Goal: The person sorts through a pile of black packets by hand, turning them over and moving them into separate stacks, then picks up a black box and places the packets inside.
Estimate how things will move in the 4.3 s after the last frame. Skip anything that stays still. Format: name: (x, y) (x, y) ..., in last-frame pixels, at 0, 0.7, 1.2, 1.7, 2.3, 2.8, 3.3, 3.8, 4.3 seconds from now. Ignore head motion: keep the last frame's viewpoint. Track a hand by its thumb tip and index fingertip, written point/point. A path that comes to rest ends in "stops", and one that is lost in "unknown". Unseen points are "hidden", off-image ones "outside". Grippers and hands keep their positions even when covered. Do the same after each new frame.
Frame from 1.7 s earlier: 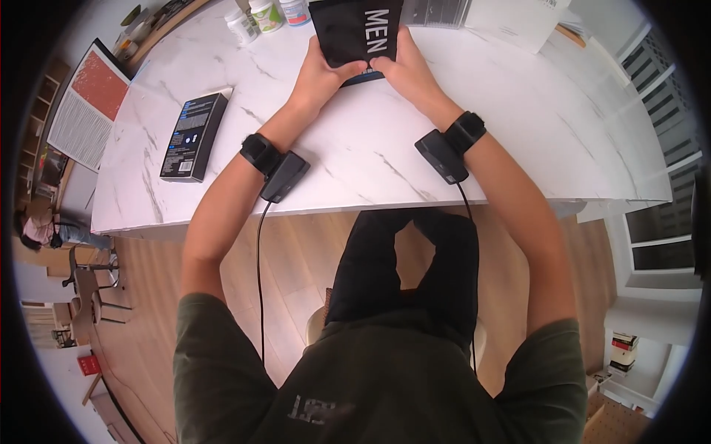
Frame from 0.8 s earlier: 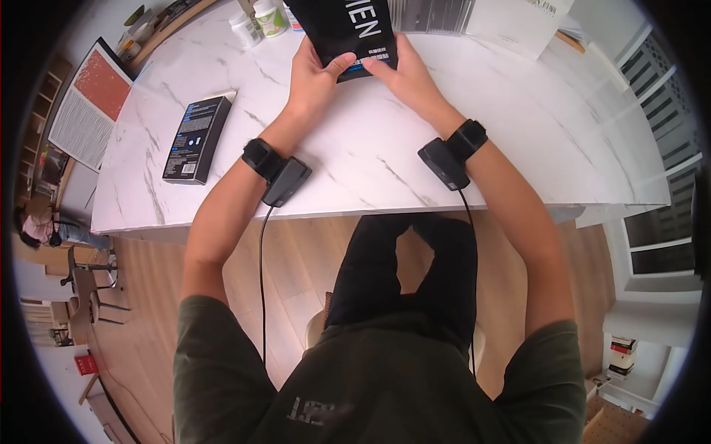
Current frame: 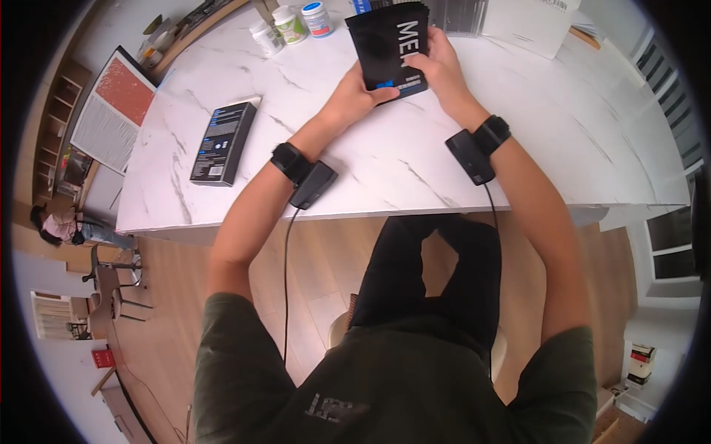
stack of black MEN packets: (391, 50) (402, 45) (423, 36) (436, 26) (460, 29) (462, 2) outside outside hidden
black MEN box: (223, 142) (223, 142) (246, 141) (356, 85) (401, 51) (405, 50) (398, 60) (397, 58) (404, 55)
left hand: (397, 91)/(391, 67) (352, 90)/(340, 54) (265, 138)/(232, 113) (353, 111)/(344, 37) (391, 89)/(398, 20) (398, 89)/(396, 15) (394, 66)/(368, 5) (388, 44)/(367, 15) (377, 37)/(358, 13)
right hand: (404, 55)/(410, 32) (407, 60)/(404, 51) (419, 49)/(420, 40) (435, 35)/(433, 29) (461, 29)/(460, 27) (453, 16)/(460, 9) (444, 13)/(454, 2) (441, 12)/outside (420, 22)/outside

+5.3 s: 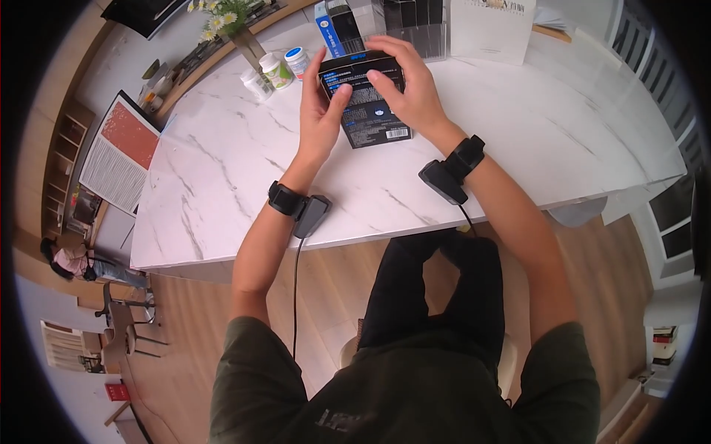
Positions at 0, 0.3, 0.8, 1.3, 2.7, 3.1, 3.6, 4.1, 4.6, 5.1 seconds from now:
black MEN box: (366, 100) (371, 96) (373, 96) (375, 95) (378, 34) (376, 31) hidden hidden hidden hidden
left hand: (348, 86)/(330, 55) (369, 105)/(358, 79) (373, 117)/(363, 85) (379, 128)/(363, 86) (371, 118)/(362, 85) (371, 118)/(364, 87) (371, 117)/(367, 88) (371, 116)/(368, 90) stops
right hand: (375, 73)/(373, 49) (387, 68)/(385, 44) (378, 69)/(368, 56) (387, 81)/(364, 54) (365, 22)/outside (369, 26)/outside outside (387, 12)/outside (397, 14)/outside (374, 6)/outside

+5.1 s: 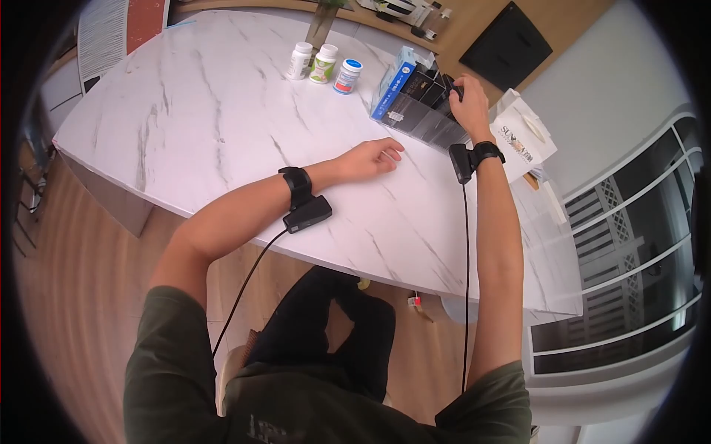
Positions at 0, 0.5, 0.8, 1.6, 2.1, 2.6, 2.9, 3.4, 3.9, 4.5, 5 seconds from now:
black MEN box: hidden (434, 105) (436, 90) (426, 115) (410, 124) (402, 131) (401, 132) (401, 132) (406, 135) (411, 135) (394, 110)
left hand: (391, 166)/(401, 152) (390, 167)/(401, 156) (391, 167)/(400, 157) (388, 119)/(399, 124) (381, 108)/(376, 93) (387, 117)/(381, 91) (388, 114)/(382, 88) (383, 111)/(380, 93) (395, 112)/(394, 89) (397, 109)/(403, 87) (362, 77)/(361, 70)
right hand: (453, 92)/(459, 83) (435, 95)/(444, 90) (444, 84)/(452, 81) (473, 133)/(473, 137) (447, 150)/(456, 134) (422, 153)/(431, 143) (425, 153)/(430, 146) (425, 154)/(428, 148) (424, 156)/(419, 153) (422, 158)/(417, 155) (429, 151)/(418, 153)

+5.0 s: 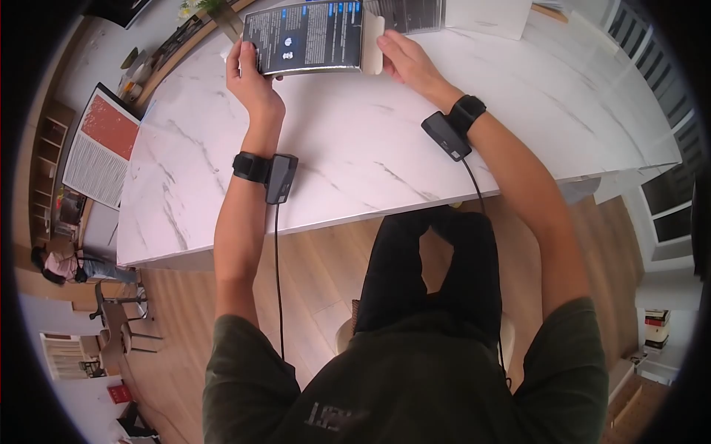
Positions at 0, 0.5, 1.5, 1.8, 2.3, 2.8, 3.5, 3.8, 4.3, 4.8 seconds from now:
black MEN box: (306, 38) (288, 34) (300, 21) (289, 23) (256, 24) (260, 27) (195, 41) (176, 58) (210, 109) (223, 117)
stack of black MEN packets: hidden hidden (366, 42) (364, 41) (365, 39) (368, 41) (375, 75) stops
left hand: (246, 45)/(248, 38) (233, 39)/(221, 32) (286, 38)/(289, 41) (274, 40)/(279, 44) (245, 41)/(247, 36) (239, 46)/(250, 47) (171, 73)/(186, 59) (152, 98)/(169, 78) (183, 121)/(203, 121) (254, 73)/(267, 69)
right hand: (378, 42)/(378, 52) (369, 40)/(352, 39) (368, 50)/(380, 44) (375, 41)/(385, 37) (385, 33)/(394, 24) (389, 34)/(401, 23) (397, 41)/(409, 13) (409, 37)/(419, 13) (419, 37)/(429, 14) (427, 34)/(437, 15)

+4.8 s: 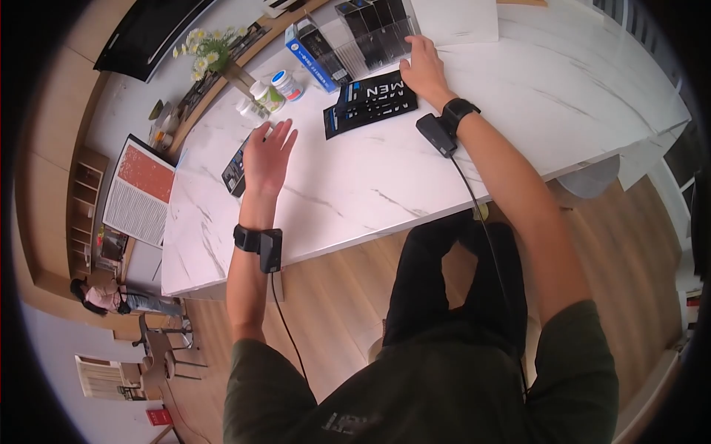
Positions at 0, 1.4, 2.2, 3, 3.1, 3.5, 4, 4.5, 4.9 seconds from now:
black MEN box: hidden (328, 28) (308, 72) (314, 85) (315, 89) (311, 96) (305, 95) stops
left hand: (261, 125)/(273, 119) (345, 21)/(336, 18) (356, 112)/(350, 113) (297, 102)/(321, 109) (299, 104)/(320, 112) (300, 105)/(319, 114) (293, 106)/(315, 112) (294, 108)/(314, 119) (293, 108)/(315, 120)
right hand: (404, 60)/(409, 38) (426, 47)/(428, 34) (365, 33)/(336, 52) (351, 66)/(343, 68) (347, 72)/(346, 72) (346, 81)/(351, 72) (351, 78)/(349, 72) (349, 80)/(351, 61) (364, 77)/(358, 50)

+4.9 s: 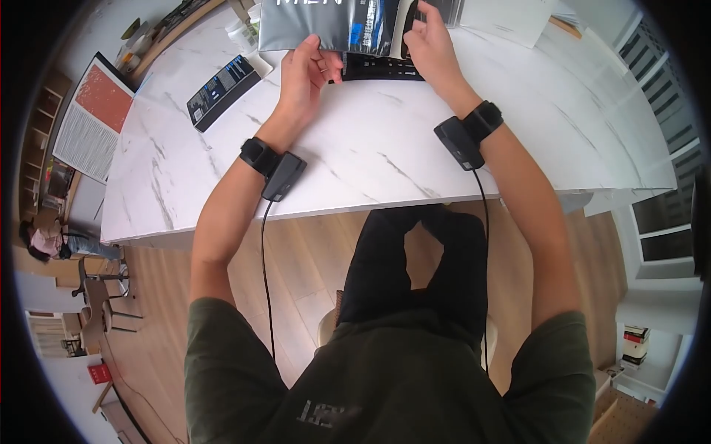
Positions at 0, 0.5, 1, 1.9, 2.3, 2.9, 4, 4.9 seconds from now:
black MEN box: (328, 22) (308, 20) (315, 24) (282, 17) (209, 34) (186, 49) (319, 10) (207, 35)
stack of black MEN packets: hidden hidden (386, 50) (376, 41) (382, 19) (395, 40) stops
left hand: (310, 38)/(331, 59) (301, 32)/(318, 53) (298, 30)/(309, 68) (280, 22)/(298, 44) (202, 38)/(236, 36) (181, 56)/(214, 52) (313, 33)/(321, 67) (206, 42)/(234, 41)
right hand: (405, 31)/(408, 2) (403, 33)/outside (393, 22)/(371, 22) (386, 37)/(382, 27) (417, 25)/(420, 17) (434, 25)/(454, 5) (396, 22)/(382, 26) (422, 14)/(428, 16)

